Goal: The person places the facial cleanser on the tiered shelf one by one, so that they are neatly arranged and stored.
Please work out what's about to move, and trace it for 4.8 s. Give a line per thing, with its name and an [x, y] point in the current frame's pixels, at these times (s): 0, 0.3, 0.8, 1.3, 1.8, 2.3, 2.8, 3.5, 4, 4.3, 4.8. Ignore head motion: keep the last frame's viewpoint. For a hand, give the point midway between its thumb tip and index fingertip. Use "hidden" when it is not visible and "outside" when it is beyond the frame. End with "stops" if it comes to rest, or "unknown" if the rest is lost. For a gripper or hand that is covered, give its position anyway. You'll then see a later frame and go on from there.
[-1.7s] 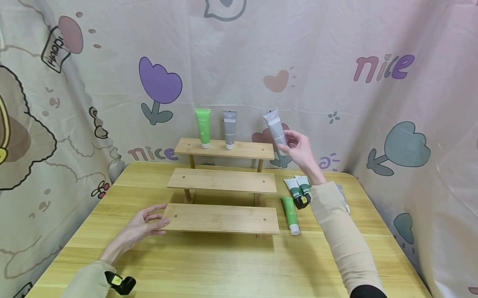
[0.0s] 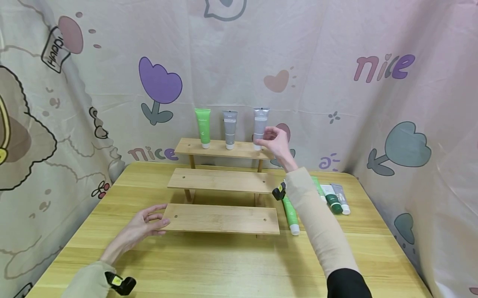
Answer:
right hand: [255, 137] [253, 137] [249, 139] [249, 139] [249, 138] [249, 138] [251, 138] [278, 172] [295, 209] [296, 215] [293, 217]

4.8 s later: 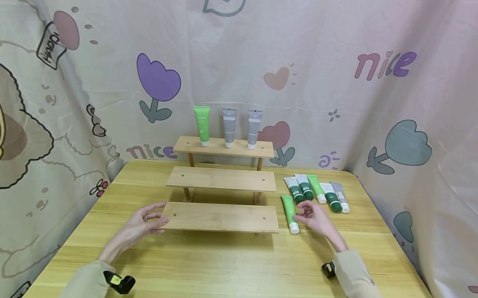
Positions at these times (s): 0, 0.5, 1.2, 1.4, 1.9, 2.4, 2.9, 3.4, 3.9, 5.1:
light green cleanser tube with white cap: [290, 214] [290, 214] [288, 212] [290, 213] [290, 214] [290, 214] [290, 214] [290, 208] [293, 194] [289, 175]
right hand: [292, 216] [291, 217] [293, 218] [294, 218] [295, 221] [294, 223] [293, 223] [294, 216] [297, 203] [289, 182]

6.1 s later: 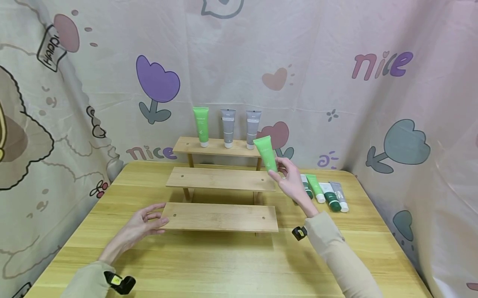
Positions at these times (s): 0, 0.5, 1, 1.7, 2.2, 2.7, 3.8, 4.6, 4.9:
light green cleanser tube with white cap: [267, 156] [257, 147] [243, 145] [231, 146] [218, 152] [211, 156] [200, 158] stops
right hand: [266, 167] [255, 160] [240, 156] [223, 156] [212, 162] [203, 166] [194, 167] stops

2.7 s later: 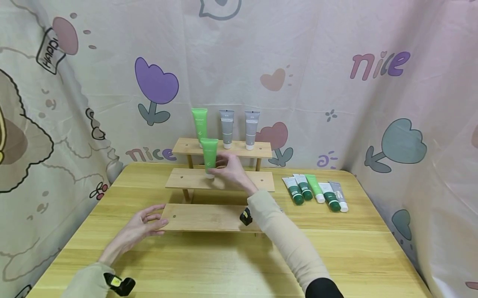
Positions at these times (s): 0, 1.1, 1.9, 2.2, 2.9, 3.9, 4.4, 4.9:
light green cleanser tube with white cap: [210, 156] [200, 159] [196, 159] stops
right hand: [202, 166] [193, 168] [190, 168] [190, 168] [190, 168] [267, 176] [294, 195] [293, 197]

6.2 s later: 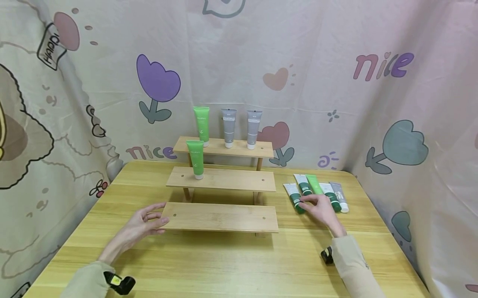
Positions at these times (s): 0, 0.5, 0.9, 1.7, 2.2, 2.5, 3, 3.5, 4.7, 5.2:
white and dark green cleanser tube: [294, 197] [294, 198] [294, 199] [294, 200] [295, 201] [295, 201] [297, 195] [298, 189] [293, 175] [288, 170]
right hand: [296, 204] [296, 202] [300, 205] [297, 204] [297, 204] [298, 204] [301, 200] [300, 194] [295, 182] [289, 178]

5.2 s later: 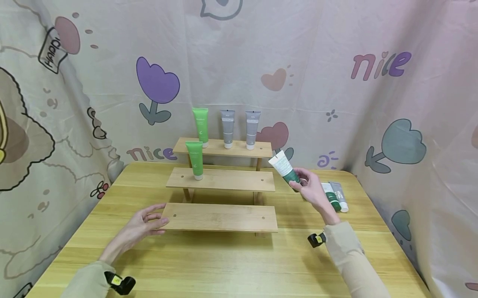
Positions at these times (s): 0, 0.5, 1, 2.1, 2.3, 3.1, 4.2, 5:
white and dark green cleanser tube: [285, 169] [278, 166] [269, 163] [250, 161] [247, 161] [237, 162] [227, 163] [225, 163]
right hand: [288, 178] [280, 174] [269, 170] [246, 168] [243, 167] [232, 167] [221, 168] [220, 169]

